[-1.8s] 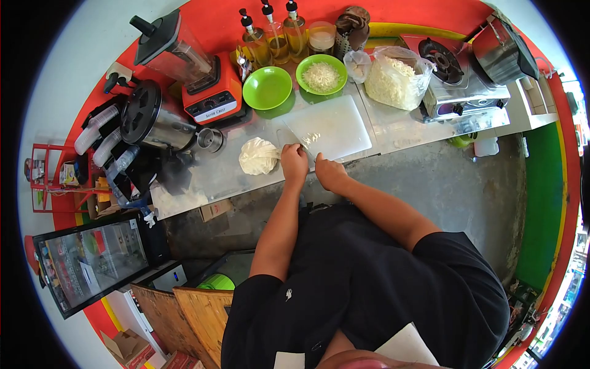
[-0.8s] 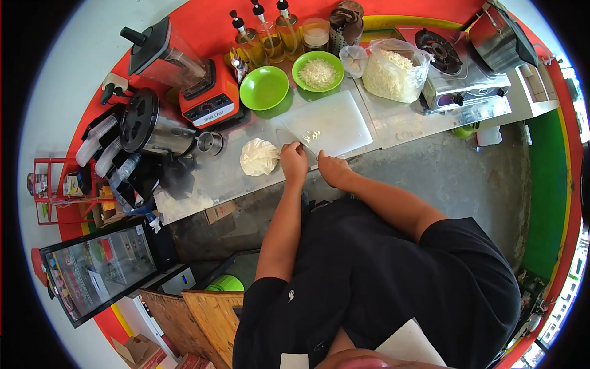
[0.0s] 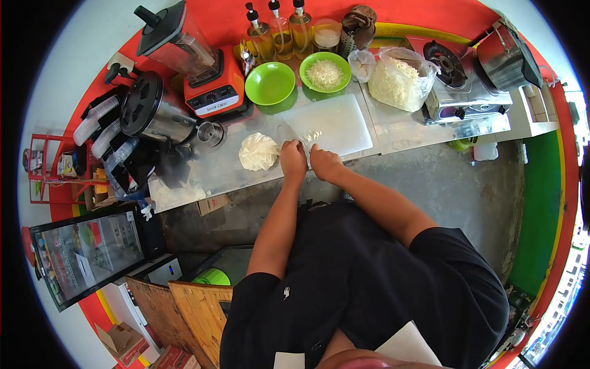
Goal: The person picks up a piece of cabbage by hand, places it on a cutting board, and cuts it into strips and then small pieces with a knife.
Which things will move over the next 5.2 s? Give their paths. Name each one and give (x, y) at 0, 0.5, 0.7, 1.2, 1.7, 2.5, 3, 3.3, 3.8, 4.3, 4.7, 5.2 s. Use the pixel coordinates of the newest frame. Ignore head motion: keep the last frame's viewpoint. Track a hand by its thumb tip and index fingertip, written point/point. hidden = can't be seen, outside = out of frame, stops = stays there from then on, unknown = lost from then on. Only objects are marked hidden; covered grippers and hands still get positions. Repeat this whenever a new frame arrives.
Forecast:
kitchen knife: (301, 141) (302, 142) (302, 143) (323, 130) (332, 132) (322, 144) (321, 142) stops
small cabbage piece: (301, 144) (301, 146) (300, 146) (304, 145) (318, 143) stops
small pile of chopped cabbage: (313, 136) (313, 136) (313, 136) (327, 131) (335, 130) stops
left hand: (299, 146)/(300, 145) (300, 147)/(301, 146) (299, 147)/(300, 146) (304, 148)/(304, 145) (318, 145)/(319, 144) (317, 147)/(319, 145) stops
right hand: (318, 163)/(319, 155) (319, 166)/(319, 158) (319, 168)/(321, 161) (337, 157)/(339, 153) (346, 159)/(347, 153) (339, 170)/(341, 162) (341, 168)/(341, 161) (338, 171)/(340, 164) (337, 168)/(338, 161) (334, 166)/(336, 160) (334, 169)/(335, 158) (335, 171)/(335, 161)

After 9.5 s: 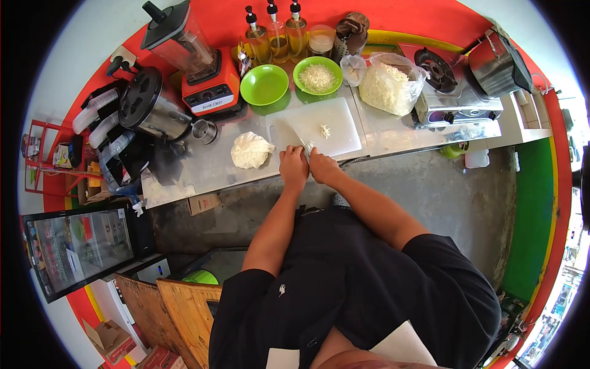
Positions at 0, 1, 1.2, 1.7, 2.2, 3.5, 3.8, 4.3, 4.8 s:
kitchen knife: (302, 142) (300, 140) (302, 146) (302, 150) (314, 144) (311, 140) stops
right hand: (316, 169)/(318, 159) (316, 166)/(317, 159) (318, 173)/(320, 167) (315, 177)/(317, 170) (329, 168)/(330, 164) (325, 171)/(328, 163) (321, 163)/(324, 156) stops

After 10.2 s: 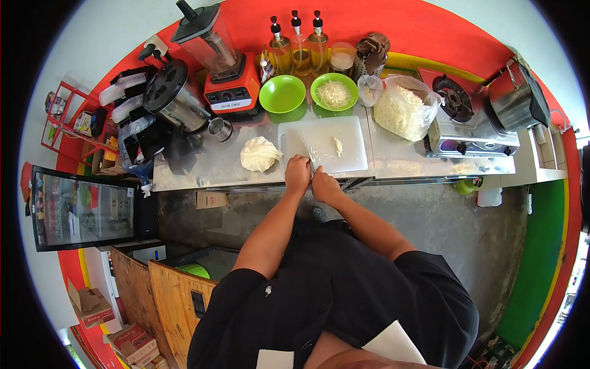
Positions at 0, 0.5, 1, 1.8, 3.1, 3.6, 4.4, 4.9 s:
kitchen knife: (309, 154) (307, 153) (307, 152) (306, 152) (305, 154) (306, 154) (334, 145) (326, 145)
left hand: (307, 162)/(309, 161) (304, 158)/(306, 157) (304, 161)/(306, 159) (305, 159)/(303, 157) (303, 169)/(297, 158) (303, 169)/(296, 158) (301, 171)/(297, 161) (287, 165)/(287, 157)
right hand: (317, 183)/(321, 177) (315, 181)/(319, 174) (314, 180)/(319, 174) (314, 180)/(318, 173) (315, 184)/(319, 177) (313, 179)/(318, 173) (338, 176)/(344, 170) (335, 172)/(339, 164)

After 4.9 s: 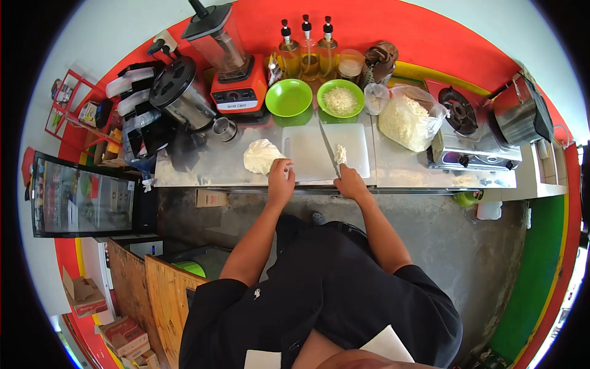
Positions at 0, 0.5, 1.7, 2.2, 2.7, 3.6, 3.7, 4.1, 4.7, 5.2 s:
kitchen knife: (330, 151) (279, 158) (278, 157) (300, 152) (333, 158) stops
long cabbage strip: hidden (252, 161) (242, 178) (266, 146) (305, 147) (313, 161) stops
left hand: (290, 169)/(290, 161) (256, 166)/(255, 156) (248, 170)/(246, 168) (270, 152)/(261, 142) (308, 151)/(310, 147) (329, 162)/(328, 156) stops
right hand: (337, 179)/(342, 171) (300, 183)/(300, 173) (300, 181)/(300, 174) (315, 177)/(316, 169) (342, 186)/(345, 179) (340, 182)/(347, 181) stops

